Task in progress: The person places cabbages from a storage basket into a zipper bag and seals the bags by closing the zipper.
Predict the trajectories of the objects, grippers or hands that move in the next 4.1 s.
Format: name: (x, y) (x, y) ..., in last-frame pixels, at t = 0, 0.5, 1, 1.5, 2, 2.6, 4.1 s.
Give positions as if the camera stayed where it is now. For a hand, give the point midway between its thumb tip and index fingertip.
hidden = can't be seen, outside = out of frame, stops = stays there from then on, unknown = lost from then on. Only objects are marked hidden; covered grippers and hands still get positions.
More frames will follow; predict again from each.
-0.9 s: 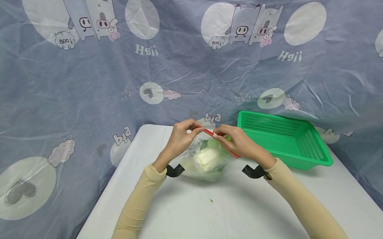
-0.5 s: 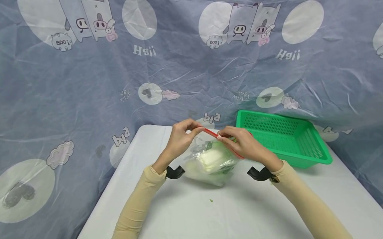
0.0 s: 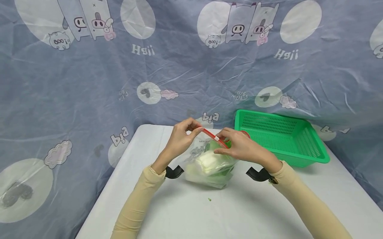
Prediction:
clear zipper bag of cabbages with red seal: (209, 163) (210, 162) (208, 165) (207, 166) (206, 157) (197, 159) hidden
left hand: (207, 129) (203, 127) (205, 127) (204, 130) (195, 124) (193, 124) unknown
right hand: (220, 146) (225, 142) (220, 141) (218, 142) (230, 144) (222, 149) unknown

